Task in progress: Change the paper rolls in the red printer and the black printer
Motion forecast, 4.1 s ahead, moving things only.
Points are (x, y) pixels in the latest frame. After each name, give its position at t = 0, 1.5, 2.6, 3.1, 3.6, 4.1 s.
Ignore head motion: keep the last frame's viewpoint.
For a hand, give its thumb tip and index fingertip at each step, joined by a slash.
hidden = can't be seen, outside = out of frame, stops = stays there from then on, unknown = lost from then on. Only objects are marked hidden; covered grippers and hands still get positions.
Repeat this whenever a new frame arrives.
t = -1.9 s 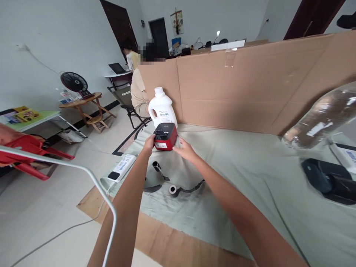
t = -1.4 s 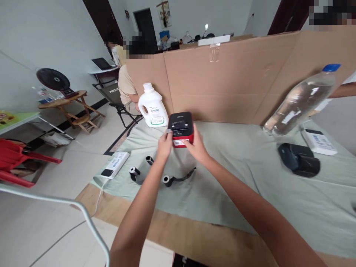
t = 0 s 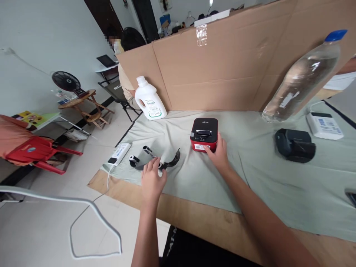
black paper roll with white core: (160, 166) (148, 171) (156, 161) stops
left hand: (166, 168)/(166, 157) (153, 170)/(145, 164) (161, 161)/(157, 157) (163, 157)/(161, 152) (163, 156)/(156, 150) (194, 135)/(190, 135)

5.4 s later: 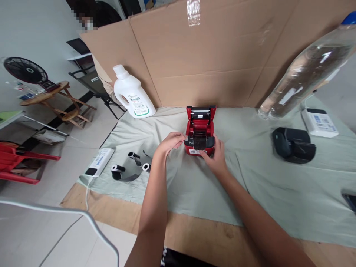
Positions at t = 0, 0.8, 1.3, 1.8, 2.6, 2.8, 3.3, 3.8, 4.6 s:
black paper roll with short tail: (200, 138) (201, 132) (200, 122) (149, 135) (146, 139) (146, 139) (150, 133) (146, 139) (149, 139)
right hand: (201, 150)/(213, 133) (203, 133)/(200, 135) (199, 127)/(198, 125) (151, 137)/(150, 133) (146, 141)/(148, 138) (146, 142)/(148, 138) (148, 135)/(152, 131) (146, 141)/(149, 135) (143, 156)/(143, 157)

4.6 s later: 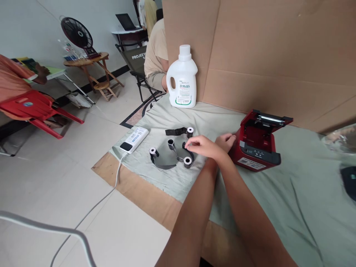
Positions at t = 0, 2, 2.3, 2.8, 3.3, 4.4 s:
red printer with black lid: (256, 146) (264, 151) stops
black paper roll with long tail: (153, 153) (277, 133) (268, 119) (280, 121) (265, 137) (258, 153)
left hand: (236, 136)/(231, 144) (282, 132)/(272, 129) (265, 126)/(254, 127) (288, 135)/(271, 130) (255, 110)/(252, 115) (260, 149)/(245, 147)
right hand: (188, 149)/(187, 150) (258, 130)/(245, 132) (286, 129)/(277, 128) (281, 129)/(276, 127) (281, 133)/(279, 127) (299, 126)/(297, 121)

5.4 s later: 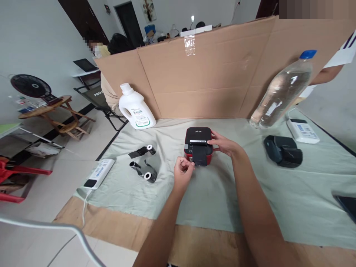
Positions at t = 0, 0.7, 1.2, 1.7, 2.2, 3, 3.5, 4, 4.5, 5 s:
red printer with black lid: (199, 146) (199, 145) (199, 145) (199, 145) (198, 145) (140, 125) (141, 133) stops
small black printer: (283, 151) (283, 151) (283, 151) (283, 151) (283, 151) (283, 151) (283, 151) (283, 151) (279, 149) (202, 148)
left hand: (194, 162)/(186, 165) (188, 142)/(186, 141) (192, 142)/(186, 139) (197, 150)/(193, 136) (190, 145)/(188, 140) (129, 127)/(131, 121) (131, 134)/(134, 129) (126, 141)/(122, 135) (219, 188)/(220, 172) (222, 205)/(228, 191)
right hand: (207, 143)/(203, 131) (207, 142)/(203, 131) (207, 143)/(204, 130) (206, 143)/(205, 134) (205, 142)/(203, 135) (145, 136)/(147, 123) (143, 140)/(146, 135) (226, 144)/(233, 132) (269, 151)/(307, 141) (194, 154)/(214, 139)

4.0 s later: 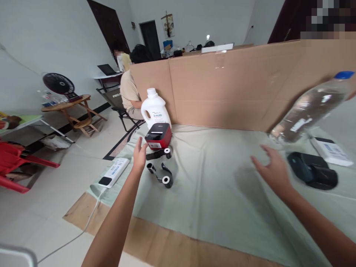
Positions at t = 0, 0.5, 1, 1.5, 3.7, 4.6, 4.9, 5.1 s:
small black printer: (313, 171) (305, 168) (221, 158) (218, 163) (221, 166) stops
left hand: (147, 142)/(142, 136) (243, 205)/(242, 186) (249, 224)/(254, 209) (250, 227)/(253, 209) (249, 225)/(249, 208) (252, 227)/(253, 206) stops
right hand: (252, 156)/(258, 145) (297, 169)/(342, 163) (214, 164)/(236, 149) (216, 158)/(231, 146) (208, 160)/(217, 145) (226, 160)/(222, 152) (226, 156)/(219, 150) (229, 141)/(226, 142)

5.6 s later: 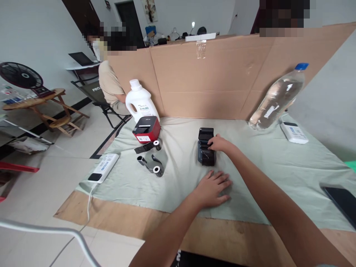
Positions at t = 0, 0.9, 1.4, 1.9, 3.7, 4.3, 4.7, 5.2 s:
black paper roll with white core: (157, 171) (157, 171) (157, 171) (157, 171) (165, 157) (211, 147) (208, 151) (205, 153)
small black paper roll: (206, 146) (168, 148) (166, 151) hidden (167, 148) stops
right hand: (208, 150)/(207, 146) (165, 146)/(165, 144) (156, 146)/(159, 145) (150, 151)/(149, 154) (164, 154)/(173, 153) (211, 143)/(211, 147) (207, 143)/(208, 147) (204, 148)/(205, 150)

